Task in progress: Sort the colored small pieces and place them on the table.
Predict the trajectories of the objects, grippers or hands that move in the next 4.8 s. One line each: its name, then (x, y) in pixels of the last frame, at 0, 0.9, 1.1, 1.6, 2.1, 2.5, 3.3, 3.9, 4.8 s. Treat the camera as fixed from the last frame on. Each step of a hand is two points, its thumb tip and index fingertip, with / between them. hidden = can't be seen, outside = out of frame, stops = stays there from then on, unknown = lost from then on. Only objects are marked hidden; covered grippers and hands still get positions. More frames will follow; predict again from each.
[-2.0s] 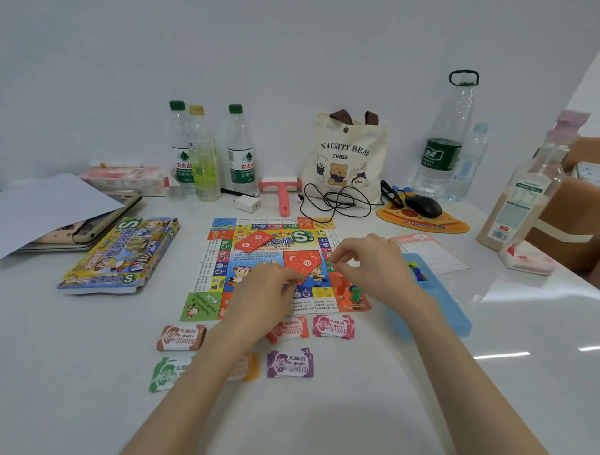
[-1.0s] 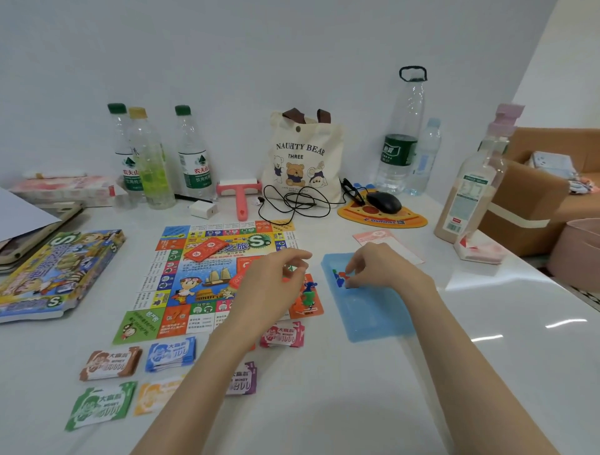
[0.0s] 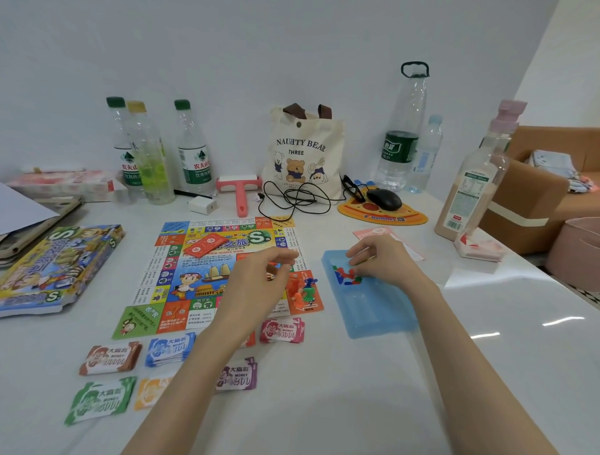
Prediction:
small red pieces: hidden hidden hidden hidden hidden hidden (332, 244) (183, 275) (81, 330)
left hand: (285, 262)/(299, 250) (283, 259)/(297, 251) (282, 262)/(296, 253) (282, 261)/(296, 253) (278, 259)/(294, 253) (276, 259)/(292, 252) (261, 248)/(272, 235) (115, 268)/(129, 254) (47, 293)/(59, 278)
right hand: (354, 271)/(347, 257) (345, 275)/(340, 267) (344, 275)/(340, 262) (343, 274)/(340, 271) (344, 274)/(341, 271) (344, 271)/(338, 270) (330, 238)/(325, 233) (197, 276)/(195, 271) (92, 309)/(90, 306)

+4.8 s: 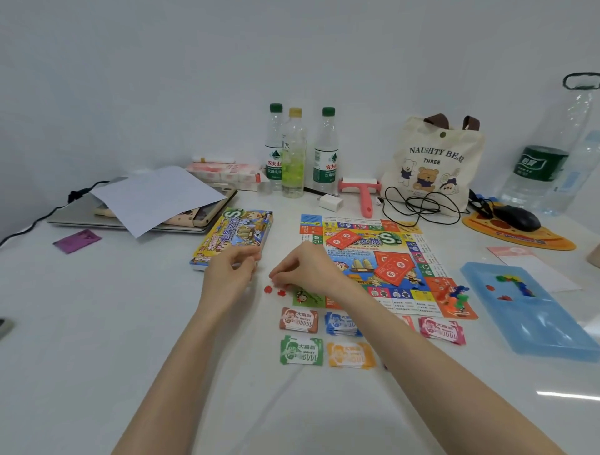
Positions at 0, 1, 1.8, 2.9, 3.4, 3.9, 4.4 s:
small red pieces: (275, 292) (275, 292) (283, 294) (285, 296) (293, 280) (331, 247) hidden
small green piece: hidden (304, 269) (330, 255) (331, 253) (339, 251) (368, 259) (356, 284)
left hand: (249, 259)/(263, 248) (270, 287)/(272, 280) (286, 288)/(285, 285) (288, 295)/(288, 291) (293, 284)/(293, 279) (331, 250)/(328, 245) (344, 248)/(340, 243)
right hand: (276, 277)/(273, 275) (304, 263)/(293, 265) (331, 256)/(327, 252) (334, 256)/(330, 253) (342, 252)/(337, 248) (370, 257)/(368, 256) (358, 283)/(355, 286)

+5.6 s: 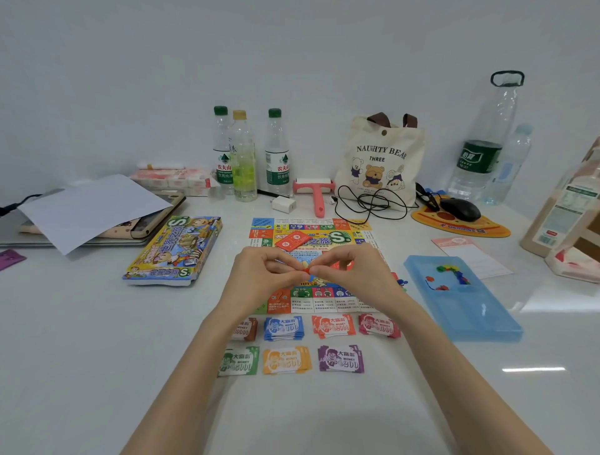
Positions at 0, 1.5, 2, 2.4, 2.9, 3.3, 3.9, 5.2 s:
small red pieces: (307, 271) (306, 266) (309, 265) (342, 261) hidden hidden hidden hidden
left hand: (307, 278)/(302, 269) (306, 270)/(299, 262) (308, 267)/(303, 260) (288, 265)/(302, 262) (275, 267)/(292, 263) (274, 265)/(286, 259) (275, 263)/(286, 258) (371, 249)/(382, 231)
right hand: (309, 268)/(308, 268) (308, 263)/(307, 266) (311, 263)/(308, 270) (339, 258)/(339, 264) (323, 277)/(326, 281) (315, 285)/(319, 288) (321, 285)/(313, 283) (460, 261)/(445, 259)

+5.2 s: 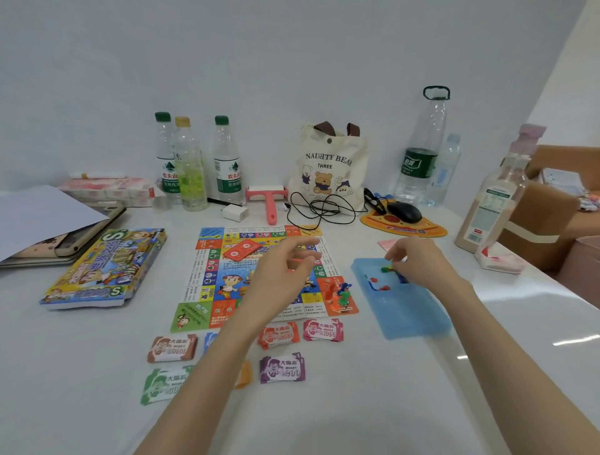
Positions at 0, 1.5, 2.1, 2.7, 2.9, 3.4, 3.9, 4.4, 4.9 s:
small blue pieces: hidden hidden hidden hidden hidden hidden (365, 251) (335, 287) (319, 349)
left hand: (311, 256)/(322, 237) (311, 263)/(324, 251) (313, 265)/(326, 255) (310, 265)/(324, 258) (303, 260)/(317, 253) (281, 254)/(294, 246) (283, 257)/(297, 249) (271, 274)/(285, 266) (266, 291)/(280, 282)
right hand: (399, 261)/(387, 260) (380, 278)/(376, 274) (380, 275)/(374, 268) (375, 292)/(369, 280) (380, 293)/(369, 284) (375, 285)/(371, 285) (366, 256)/(362, 250) (334, 294)/(332, 286) (320, 356)/(317, 347)

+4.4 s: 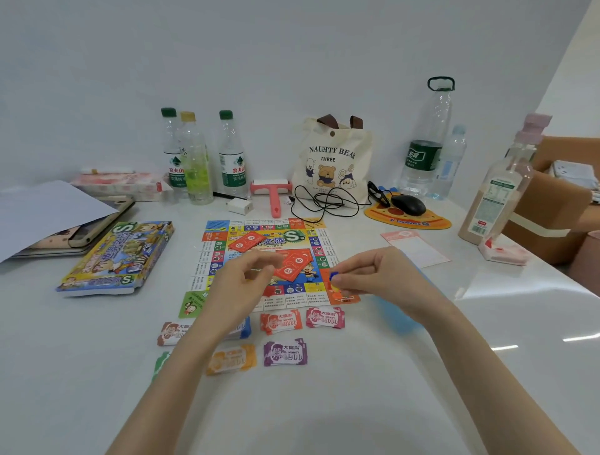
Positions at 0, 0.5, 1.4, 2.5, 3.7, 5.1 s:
small blue pieces: (334, 276) (320, 334) (362, 323) (370, 329) stops
left hand: (272, 264)/(286, 256) (268, 280)/(281, 271) (281, 287)/(298, 278) (234, 277)/(246, 266) (222, 280)/(229, 267) (239, 277)/(246, 266)
right hand: (333, 282)/(331, 275) (320, 343)/(317, 334) (367, 327)/(359, 314) (305, 272)/(297, 273) (249, 281)/(251, 281) (287, 280)/(282, 281)

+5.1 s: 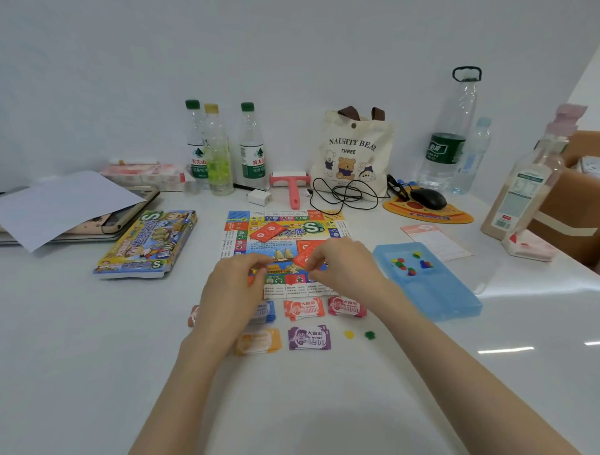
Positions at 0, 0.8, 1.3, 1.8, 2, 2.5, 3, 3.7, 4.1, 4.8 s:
small red pieces: hidden hidden (303, 282) (346, 353) (348, 354) (356, 356) stops
left hand: (263, 264)/(270, 253) (258, 264)/(263, 253) (271, 268)/(280, 259) (300, 281)/(314, 273) (301, 281)/(315, 273) (324, 294)/(333, 288) (329, 293)/(339, 286) (357, 247)/(369, 235) (351, 246)/(364, 235) (338, 249)/(350, 240)
right hand: (309, 268)/(304, 269) (287, 284)/(286, 283) (301, 284)/(302, 278) (347, 358)/(345, 349) (344, 354)/(340, 344) (375, 336)/(368, 332) (375, 294)/(372, 292) (395, 272)/(390, 255) (397, 264)/(394, 266) (398, 241)/(394, 236)

